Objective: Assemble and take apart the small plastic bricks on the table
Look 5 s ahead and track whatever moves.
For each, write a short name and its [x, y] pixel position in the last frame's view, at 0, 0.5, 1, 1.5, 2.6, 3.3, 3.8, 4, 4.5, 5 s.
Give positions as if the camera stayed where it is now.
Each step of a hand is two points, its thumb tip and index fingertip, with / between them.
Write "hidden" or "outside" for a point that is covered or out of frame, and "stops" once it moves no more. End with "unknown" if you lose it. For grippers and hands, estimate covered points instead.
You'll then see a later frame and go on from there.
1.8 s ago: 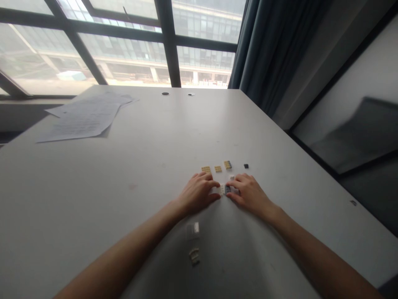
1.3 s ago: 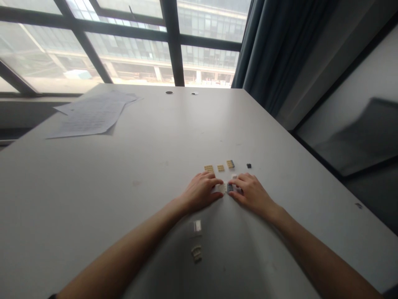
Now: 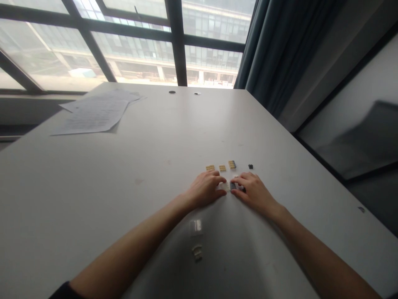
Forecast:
flat white tile bunch: [197, 227] [197, 227] [197, 227] [197, 227] [213, 190] stops
curved cream brick bunch: [197, 253] [197, 253] [197, 253] [197, 253] [197, 253] [197, 253] [213, 235] [220, 227] [239, 206] [239, 206]
left hand: [225, 192]/[227, 184] [223, 195]/[223, 183] [223, 193]/[224, 186] [209, 205]/[211, 196] [209, 196]/[212, 190] [207, 194]/[210, 184] [182, 205]/[186, 198] [175, 204]/[180, 198] [124, 191]/[131, 187] outside/[145, 226]
right hand: [233, 190]/[231, 183] [234, 193]/[231, 183] [234, 191]/[231, 183] [236, 193]/[233, 184] [217, 193]/[216, 188] [219, 196]/[216, 185] [210, 243]/[207, 250] [229, 216]/[224, 219] [264, 186]/[259, 183] [212, 285]/[200, 212]

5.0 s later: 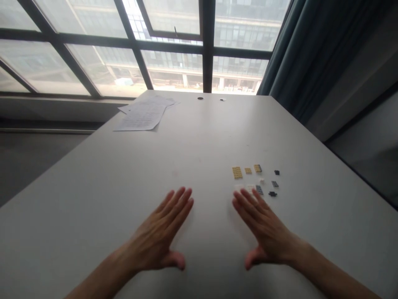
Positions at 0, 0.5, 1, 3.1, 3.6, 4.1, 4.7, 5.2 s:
pile of mixed small bricks: hidden hidden hidden hidden hidden [118, 223] [146, 199] [160, 177]
right hand: [244, 270]/[234, 203] [231, 265]/[216, 212] [235, 234]/[246, 244] unknown

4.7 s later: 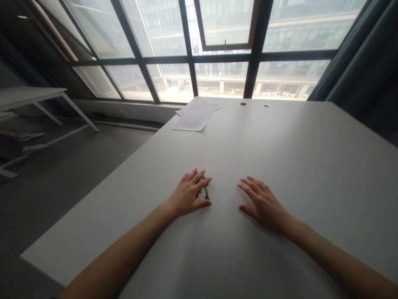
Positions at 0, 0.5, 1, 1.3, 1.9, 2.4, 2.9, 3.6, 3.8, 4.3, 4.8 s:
pile of mixed small bricks: [202, 190] [215, 173] [217, 173] [219, 172] [216, 169] [216, 169] [216, 169] [257, 175] [266, 176] [259, 171] [257, 170]
left hand: [209, 203]/[210, 179] [212, 178]/[209, 162] [218, 182]/[217, 164] [224, 178]/[226, 166] [226, 215]/[219, 150] [249, 268]/[263, 217] [214, 184]/[211, 164] [258, 185]/[257, 167] [259, 179]/[260, 164] [246, 180]/[253, 171] [247, 177]/[247, 165]
right hand: [241, 205]/[237, 186] [225, 205]/[224, 181] [222, 195]/[220, 173] [243, 211]/[236, 189] outside [300, 292]/[273, 223] [251, 206]/[249, 189] [262, 182]/[255, 169] [270, 186]/[269, 169] [253, 184]/[257, 163] [257, 179]/[261, 161]

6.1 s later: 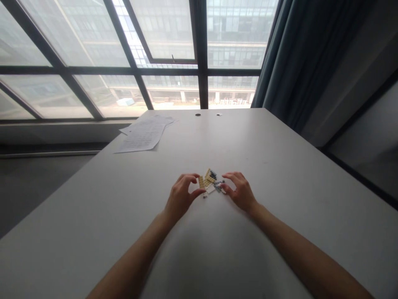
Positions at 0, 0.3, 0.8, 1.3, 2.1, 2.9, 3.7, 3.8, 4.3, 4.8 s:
long tan studded plate: [201, 184] [205, 208] [204, 212] [208, 211] [205, 211] [203, 212] [197, 218] [193, 218] stops
left hand: [202, 189]/[195, 186] [208, 222]/[198, 218] [204, 213]/[205, 208] [206, 218]/[206, 217] [204, 215]/[204, 206] [207, 223]/[201, 203] [198, 226]/[198, 204] [197, 225]/[197, 202] [194, 224]/[198, 207] [187, 223]/[192, 198]
right hand: [222, 186]/[220, 179] [208, 214]/[206, 218] [209, 215]/[206, 217] [214, 215]/[217, 207] [214, 220]/[210, 222] [213, 226]/[206, 219] [214, 218]/[210, 212] [215, 217]/[211, 211] [222, 195]/[219, 188] [213, 181]/[205, 180]

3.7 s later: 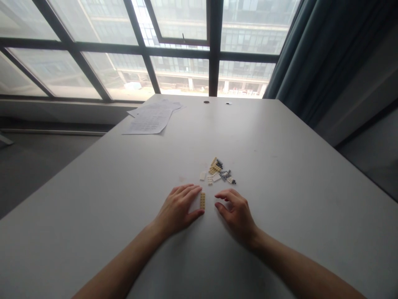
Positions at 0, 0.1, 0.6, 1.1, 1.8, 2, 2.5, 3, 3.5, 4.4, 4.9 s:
thick tan studded brick: hidden hidden [213, 164] [213, 165] [219, 195] [217, 200] [213, 203] [213, 208] [213, 206] [227, 193] [241, 178]
left hand: [201, 210]/[203, 189] [201, 209]/[202, 187] [198, 207]/[202, 192] [191, 206]/[197, 183] [211, 207]/[212, 195] [213, 202]/[216, 197] [210, 207]/[212, 198] [212, 213]/[214, 198] [216, 216]/[210, 200] [198, 206]/[202, 189] [200, 206]/[201, 192]
right hand: [218, 204]/[215, 198] [219, 203]/[216, 197] [227, 183]/[225, 176] [219, 169]/[211, 167] [226, 195]/[216, 194] [222, 199]/[213, 201] [217, 207]/[218, 203] [216, 208]/[218, 194] [216, 212]/[213, 200] [231, 195]/[227, 189] [241, 179]/[240, 176]

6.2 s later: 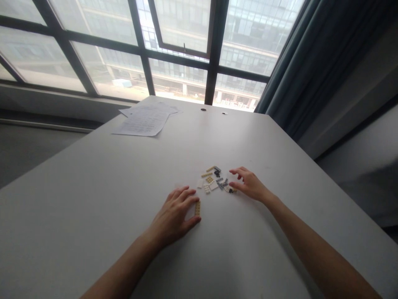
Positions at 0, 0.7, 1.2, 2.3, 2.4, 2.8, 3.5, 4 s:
thick tan studded brick: hidden [213, 229] [205, 241] [200, 238] [200, 239] [201, 238] [225, 212] [225, 212]
right hand: [229, 183]/[228, 173] [210, 238]/[214, 229] [203, 252]/[206, 242] [203, 245]/[197, 241] [203, 247]/[198, 240] [203, 248]/[198, 239] [230, 217]/[224, 211] [228, 217]/[223, 210]

